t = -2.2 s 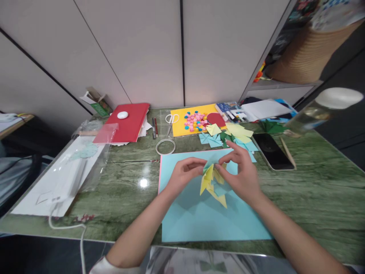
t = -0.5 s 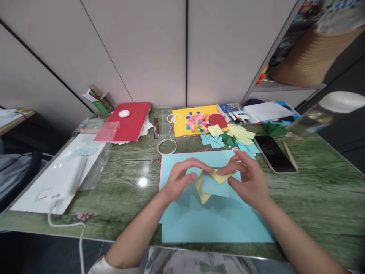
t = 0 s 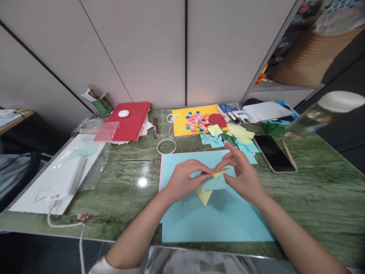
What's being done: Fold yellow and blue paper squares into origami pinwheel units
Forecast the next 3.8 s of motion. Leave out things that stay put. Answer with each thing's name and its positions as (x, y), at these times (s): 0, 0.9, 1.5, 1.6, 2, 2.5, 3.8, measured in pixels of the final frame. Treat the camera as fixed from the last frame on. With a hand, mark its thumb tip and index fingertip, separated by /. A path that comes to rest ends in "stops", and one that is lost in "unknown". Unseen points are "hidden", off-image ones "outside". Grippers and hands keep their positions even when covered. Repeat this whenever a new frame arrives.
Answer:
yellow and blue folded origami piece: (211, 184) (208, 178) (210, 174) (210, 174) (210, 172) (213, 173) (212, 176)
left hand: (214, 177)/(217, 175) (202, 168)/(207, 167) (202, 162)/(199, 156) (202, 162)/(199, 155) (201, 161)/(199, 157) (203, 164)/(204, 160) (209, 168)/(203, 168)
right hand: (222, 171)/(227, 143) (219, 172)/(221, 145) (219, 167)/(224, 143) (219, 167)/(224, 143) (219, 166)/(223, 143) (220, 165)/(225, 142) (216, 180)/(221, 158)

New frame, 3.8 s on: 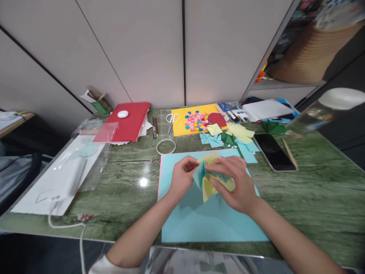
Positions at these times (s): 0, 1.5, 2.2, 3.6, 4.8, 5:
yellow and blue folded origami piece: (211, 177) (210, 175) (209, 179) (202, 173) stops
left hand: (208, 168)/(202, 168) (206, 166)/(206, 168) (207, 166)/(207, 168) (198, 161)/(199, 163) stops
right hand: (215, 180)/(219, 158) (220, 165)/(223, 145) (219, 166)/(210, 165) (214, 172)/(204, 159) stops

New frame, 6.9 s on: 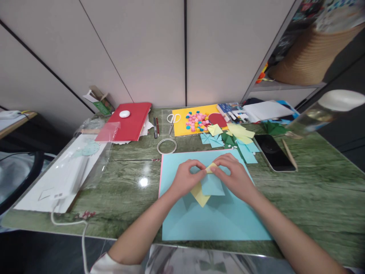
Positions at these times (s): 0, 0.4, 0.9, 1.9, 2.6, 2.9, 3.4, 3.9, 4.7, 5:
yellow and blue folded origami piece: (208, 184) (208, 187) (208, 182) (207, 183) (207, 184) (208, 183) (206, 176) (207, 176) (213, 173) (215, 173)
left hand: (210, 171)/(209, 173) (214, 173)/(211, 175) (209, 170)/(209, 172) (209, 170)/(210, 170) (208, 171)/(210, 172) (206, 171)/(207, 172) (205, 166)/(205, 167) (204, 165)/(206, 164) (207, 170)/(214, 165) (209, 172)/(217, 167)
right hand: (215, 167)/(215, 172) (211, 170)/(214, 173) (216, 165)/(216, 161) (214, 170)/(210, 167) (215, 170)/(209, 167) (223, 164)/(219, 162) (243, 148)/(243, 137) (224, 170)/(217, 169) (217, 166)/(217, 173) (220, 166)/(215, 166)

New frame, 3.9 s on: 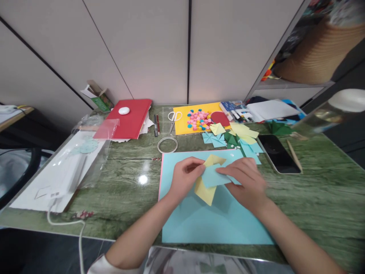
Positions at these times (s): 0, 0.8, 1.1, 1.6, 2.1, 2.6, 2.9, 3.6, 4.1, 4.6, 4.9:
yellow and blue folded origami piece: (210, 178) (217, 175) (219, 175) (221, 176) (224, 156) (201, 161) (201, 161) (202, 162) (198, 164) stops
left hand: (208, 166)/(209, 166) (210, 172)/(218, 167) (213, 175)/(221, 169) (212, 177)/(222, 172) (231, 183)/(230, 188) (204, 162)/(202, 160) (205, 164)/(204, 162) (208, 167)/(205, 157) (208, 166)/(206, 159) (210, 167)/(207, 161) (210, 167)/(208, 163)
right hand: (229, 173)/(221, 172) (222, 168)/(221, 175) (225, 168)/(219, 168) (227, 167)/(221, 170) (239, 156)/(235, 162) (224, 164)/(225, 165) (232, 163)/(232, 159) (228, 167)/(226, 166) (220, 174)/(217, 175) (216, 177)/(214, 178) (215, 177)/(214, 179)

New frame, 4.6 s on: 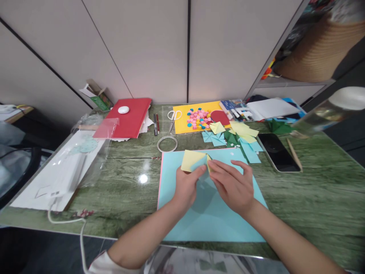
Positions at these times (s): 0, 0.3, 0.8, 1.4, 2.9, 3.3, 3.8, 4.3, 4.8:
yellow and blue folded origami piece: (198, 163) (199, 163) (199, 163) (200, 163) (196, 160) (204, 162) (208, 162) (208, 163) (204, 165)
left hand: (209, 166)/(207, 160) (210, 165)/(207, 162) (210, 165)/(207, 163) (210, 165)/(209, 162) (203, 159)/(201, 158) (213, 166)/(208, 157) (216, 169)/(211, 158) (213, 167)/(210, 159) (213, 166)/(207, 160)
right hand: (215, 175)/(214, 176) (215, 176)/(214, 177) (214, 176)/(212, 177) (213, 176)/(212, 176) (220, 173)/(214, 166) (215, 166)/(219, 154) (220, 161)/(220, 155) (221, 160)/(221, 157) (224, 158)/(222, 159)

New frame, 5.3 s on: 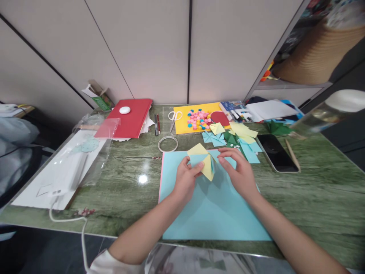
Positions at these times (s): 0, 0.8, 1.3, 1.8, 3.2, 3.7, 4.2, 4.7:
yellow and blue folded origami piece: (201, 161) (203, 156) (202, 158) (200, 157) (205, 164) (207, 162) (213, 165) (210, 163)
left hand: (208, 162)/(203, 157) (209, 165)/(205, 152) (212, 168)/(205, 156) (207, 166)/(202, 153) (211, 166)/(213, 166) (211, 169)/(210, 163) (206, 164)/(201, 159) (209, 165)/(198, 158)
right hand: (223, 159)/(222, 159) (219, 165)/(220, 153) (215, 168)/(217, 161) (219, 166)/(221, 156) (218, 170)/(213, 169) (216, 175)/(208, 175) (224, 171)/(221, 170) (215, 178)/(211, 181)

